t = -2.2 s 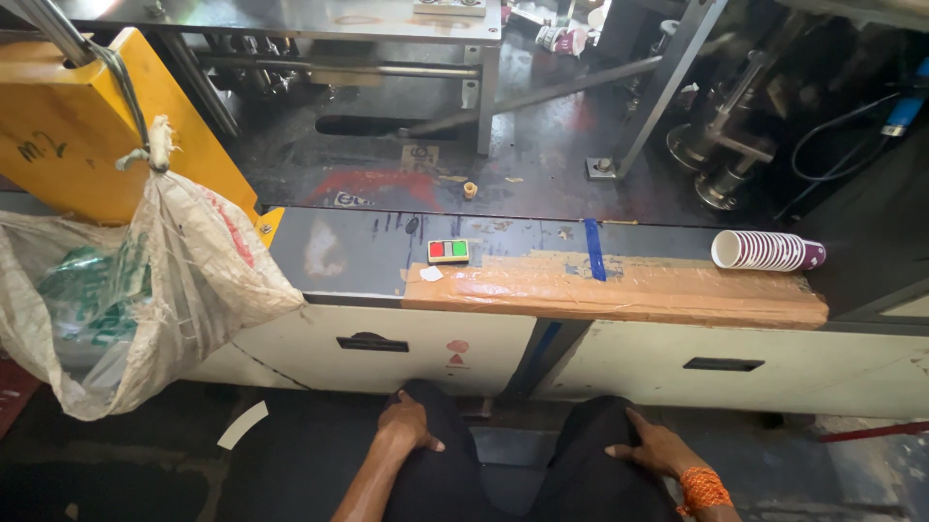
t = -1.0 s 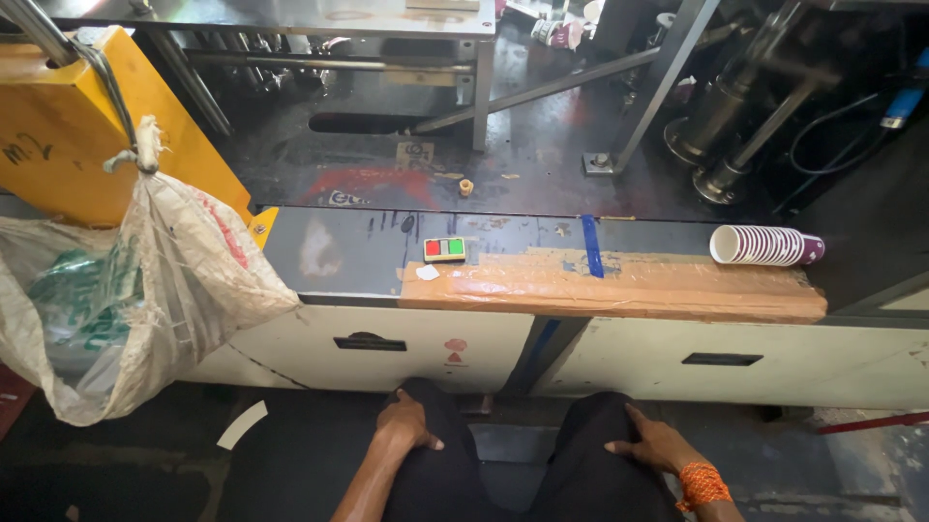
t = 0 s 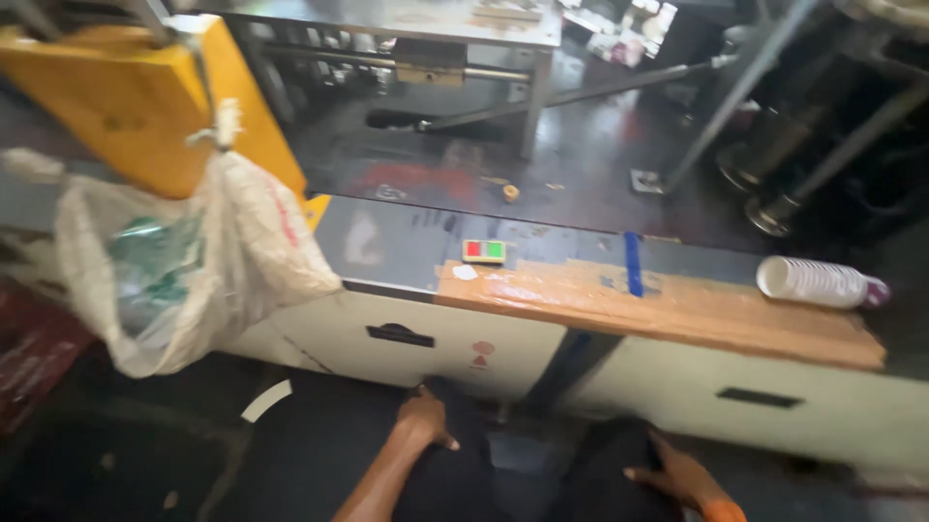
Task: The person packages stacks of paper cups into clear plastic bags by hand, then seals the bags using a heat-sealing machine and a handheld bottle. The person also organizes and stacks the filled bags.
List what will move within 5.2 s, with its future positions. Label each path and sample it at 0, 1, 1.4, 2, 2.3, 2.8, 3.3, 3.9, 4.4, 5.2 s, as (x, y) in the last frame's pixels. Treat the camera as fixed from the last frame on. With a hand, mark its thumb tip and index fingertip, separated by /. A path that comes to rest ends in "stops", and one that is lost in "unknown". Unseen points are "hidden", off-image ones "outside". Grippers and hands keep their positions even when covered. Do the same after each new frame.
left hand: (455, 451)/(429, 401) (449, 448)/(427, 399) (453, 450)/(432, 404) (457, 431)/(427, 383) (449, 419)/(428, 388) (457, 436)/(431, 388) (460, 452)/(432, 386) (457, 454)/(452, 392) stops
right hand: (629, 474)/(651, 429) (627, 478)/(650, 433) (633, 472)/(660, 426) (632, 479)/(661, 435) (636, 474)/(662, 431) (639, 474)/(656, 429) (639, 474)/(642, 433) (640, 471)/(641, 446) (633, 470)/(639, 433) (638, 467)/(649, 423)

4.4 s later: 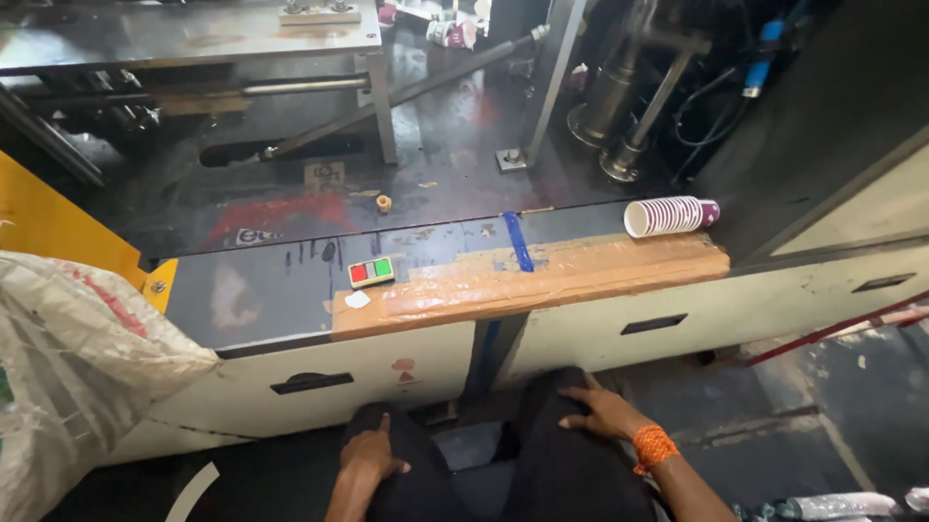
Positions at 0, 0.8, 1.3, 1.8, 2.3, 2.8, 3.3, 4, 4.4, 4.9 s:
right hand: (564, 430)/(561, 394) (567, 426)/(567, 382) (566, 426)/(566, 383) (564, 425)/(564, 383) (564, 423)/(564, 381) (564, 426)/(563, 382) (563, 428)/(562, 385) (561, 425)/(561, 383) (564, 425)/(564, 383) (716, 410)/(718, 360)

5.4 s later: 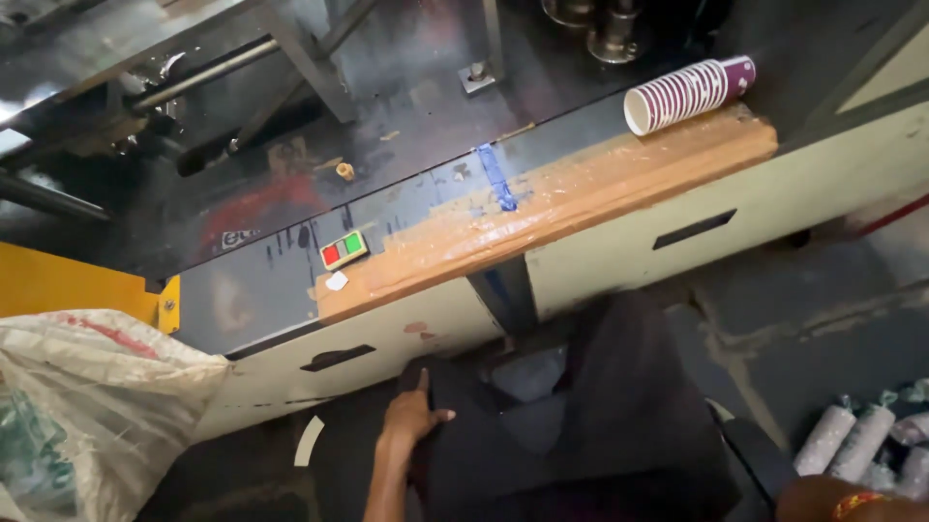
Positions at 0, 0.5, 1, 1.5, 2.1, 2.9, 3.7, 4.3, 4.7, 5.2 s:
left hand: (452, 419)/(420, 370) (449, 423)/(417, 374) (445, 423)/(414, 375) (446, 421)/(414, 372) (469, 411)/(426, 351) (481, 415)/(441, 362) stops
right hand: (830, 459)/(830, 409) (819, 482)/(819, 456) (806, 503)/(810, 468) (707, 447)/(721, 423) (613, 322)/(616, 274) (615, 324)/(619, 285) stops

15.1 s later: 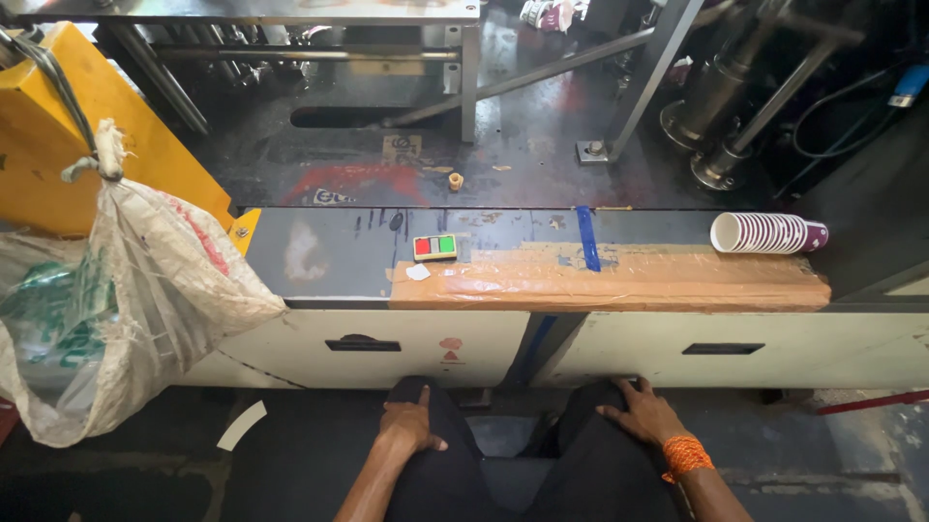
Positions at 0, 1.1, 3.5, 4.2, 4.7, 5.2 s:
long stack of purple and white paper cups: hidden hidden outside (680, 359) (596, 247) (629, 232)
left hand: (445, 450)/(422, 384) (445, 450)/(423, 384) (448, 407)/(405, 377) (829, 434)/(920, 227) (527, 281)/(523, 230) (562, 262)/(570, 205)

